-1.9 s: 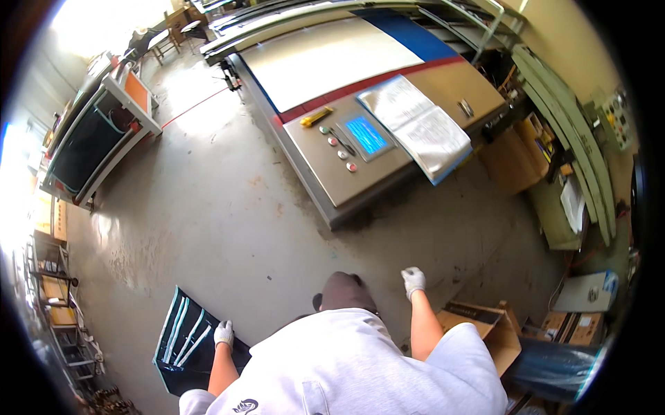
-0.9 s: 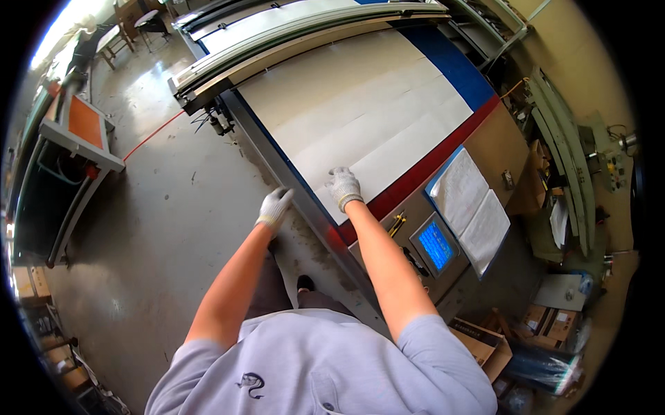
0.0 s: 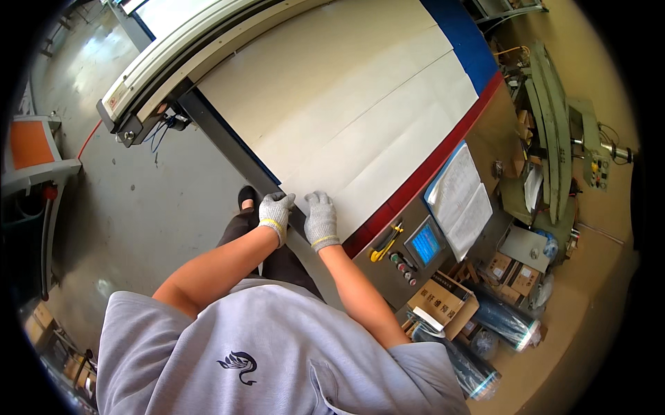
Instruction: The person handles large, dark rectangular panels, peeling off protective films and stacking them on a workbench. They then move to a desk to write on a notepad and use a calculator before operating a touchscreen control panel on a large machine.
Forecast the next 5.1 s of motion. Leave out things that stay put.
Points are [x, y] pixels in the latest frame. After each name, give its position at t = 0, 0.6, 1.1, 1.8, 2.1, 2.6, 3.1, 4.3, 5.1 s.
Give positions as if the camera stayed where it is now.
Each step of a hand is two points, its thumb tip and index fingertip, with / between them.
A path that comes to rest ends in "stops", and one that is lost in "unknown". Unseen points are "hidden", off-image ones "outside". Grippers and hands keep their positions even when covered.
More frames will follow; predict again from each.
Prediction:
long dark sheet with white backing: [387, 140] [392, 115] [401, 102] [409, 152] [412, 153] [407, 148] [407, 144] [421, 166] [421, 166]
long dark sheet with white backing: [312, 67] [305, 53] [330, 49] [391, 136] [386, 137] [378, 134] [378, 133] [404, 167] [404, 167]
long dark sheet with white backing: [410, 161] [410, 161] [410, 161] [410, 161] [410, 161] [390, 160] [391, 154] [397, 136] [393, 105]
long dark sheet with white backing: [348, 104] [348, 104] [348, 104] [348, 104] [348, 104] [348, 104] [348, 104] [350, 89] [412, 74]
left hand: [293, 193]/[290, 194] [245, 131]/[228, 140] [257, 130]/[251, 127] [297, 185]/[304, 200] [301, 225]/[305, 212] [292, 202]/[298, 186] [277, 205]/[287, 192] [276, 161]/[248, 164] [301, 130]/[291, 87]
right hand: [313, 209]/[310, 196] [334, 171]/[333, 166] [340, 162]/[340, 125] [344, 235]/[349, 229] [326, 244]/[323, 236] [319, 232]/[340, 215] [323, 230]/[339, 215] [311, 177]/[311, 169] [346, 143]/[345, 134]

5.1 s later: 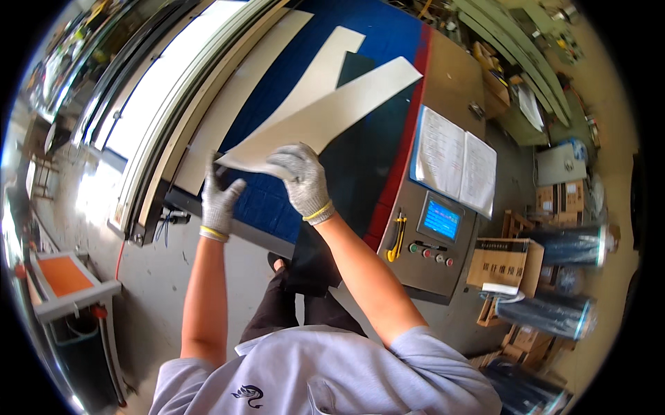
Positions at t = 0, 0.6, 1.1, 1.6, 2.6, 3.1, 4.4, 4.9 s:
long dark sheet with white backing: [312, 83] outside [249, 55] [270, 130] [313, 170] [340, 148] hidden hidden
thin scrap strip: hidden hidden hidden hidden [361, 320] [402, 336] hidden hidden
right hand: [278, 170]/[271, 164] [341, 200]/[375, 178] [340, 197]/[412, 171] [335, 296]/[343, 281] [397, 310]/[390, 307] [438, 337]/[434, 331] outside [503, 350]/[502, 351]

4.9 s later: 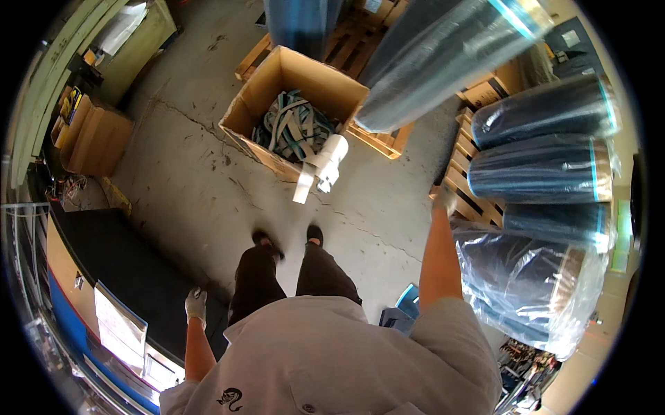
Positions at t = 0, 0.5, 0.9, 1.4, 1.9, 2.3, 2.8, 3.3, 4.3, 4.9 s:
long dark sheet with white backing: hidden hidden hidden hidden hidden hidden [151, 378] [151, 378] [165, 366] [169, 376]
left hand: [207, 292]/[202, 288] [165, 250]/[165, 247] [170, 239]/[170, 239] [186, 252]/[186, 251] [193, 255]/[192, 254] [199, 271]/[197, 271] [284, 352]/[285, 354] [355, 386]/[358, 382] outside outside
right hand: [440, 188]/[443, 186] [296, 93]/[302, 91] [295, 97]/[299, 89] [295, 95]/[298, 89] [256, 37]/[250, 39] [263, 113]/[266, 112] [254, 212]/[255, 209] [238, 367]/[236, 361] [205, 410]/[212, 410] outside/[207, 410]

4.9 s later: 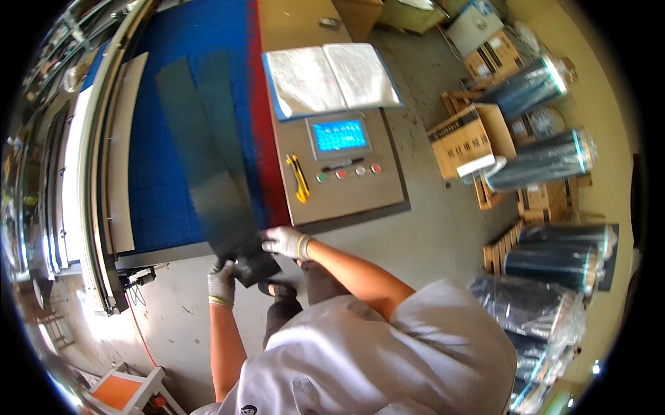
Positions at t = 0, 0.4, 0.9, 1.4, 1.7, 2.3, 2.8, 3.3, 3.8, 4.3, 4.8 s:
long dark sheet with white backing: [208, 171] [196, 190] [223, 188] [223, 169] [215, 184] [148, 341] [142, 345] [87, 304] [84, 298] [75, 304] [71, 289]
left hand: [229, 264]/[228, 253] [221, 274]/[221, 269] [240, 272]/[237, 260] [166, 264]/[174, 241] [113, 331]/[106, 280] outside outside [72, 376]/[71, 367] [50, 341]/[51, 337] [39, 311]/[40, 307] [35, 287]/[36, 284]
right hand: [265, 245]/[267, 234] [355, 181]/[359, 171] [277, 216]/[280, 217] [240, 258]/[232, 248] [242, 261]/[230, 259] [141, 357]/[138, 358] [106, 365]/[104, 365] [66, 354]/[64, 354] [52, 331]/[50, 325] [50, 277]/[45, 264] [56, 279]/[52, 268]

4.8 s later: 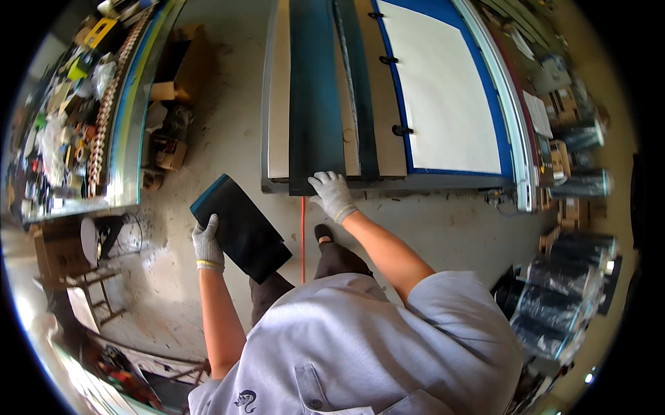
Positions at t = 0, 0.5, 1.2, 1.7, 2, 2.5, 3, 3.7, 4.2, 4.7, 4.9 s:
long dark sheet with white backing: [241, 228] [242, 216] [242, 188] [270, 108] [306, 78] [312, 91] [306, 71] hidden hidden hidden hidden
stack of wide dark sheets: [315, 88] [315, 88] [315, 88] [315, 88] [315, 88] [315, 88] [315, 88] [310, 44] [308, 43] [301, 45] [301, 46]
left hand: [215, 215]/[216, 209] [224, 192]/[231, 187] [197, 150]/[212, 148] [231, 31]/[239, 27] [294, 18]/[289, 14] [297, 167]/[297, 166] [290, 114]/[284, 117] [305, 30]/[296, 37] [295, 28]/[289, 37] [294, 30]/[288, 38] [290, 31]/[286, 38]
right hand: [313, 198]/[312, 179] [232, 244]/[228, 233] [255, 196]/[264, 175] [325, 200]/[334, 187] [336, 168]/[348, 155] [341, 168]/[355, 160] [335, 143]/[349, 139] [323, 51]/[333, 50] [321, 40]/[334, 40] [311, 36]/[324, 42] [310, 37]/[320, 42]

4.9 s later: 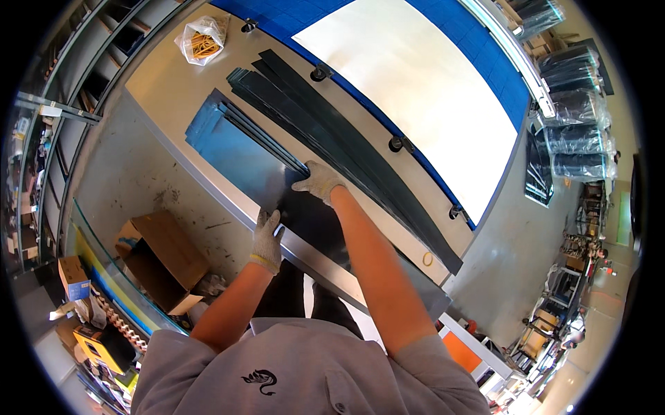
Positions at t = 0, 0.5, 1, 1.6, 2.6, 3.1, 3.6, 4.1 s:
stack of wide dark sheets: [296, 202] [316, 225] [330, 238] [342, 213] [364, 246] [363, 252] [342, 240] [327, 236]
left hand: [277, 212]/[267, 205] [275, 194]/[277, 155] [272, 188]/[273, 174] [267, 180]/[275, 162] [368, 262]/[390, 244] [364, 264]/[383, 248] [360, 265]/[375, 255] [305, 216]/[312, 207]
right hand: [295, 186]/[305, 172] [294, 199]/[294, 193] [385, 270]/[387, 254] [402, 276]/[409, 269] [401, 282]/[415, 269] [412, 304]/[439, 291] [396, 294]/[412, 279] [402, 296]/[404, 289]

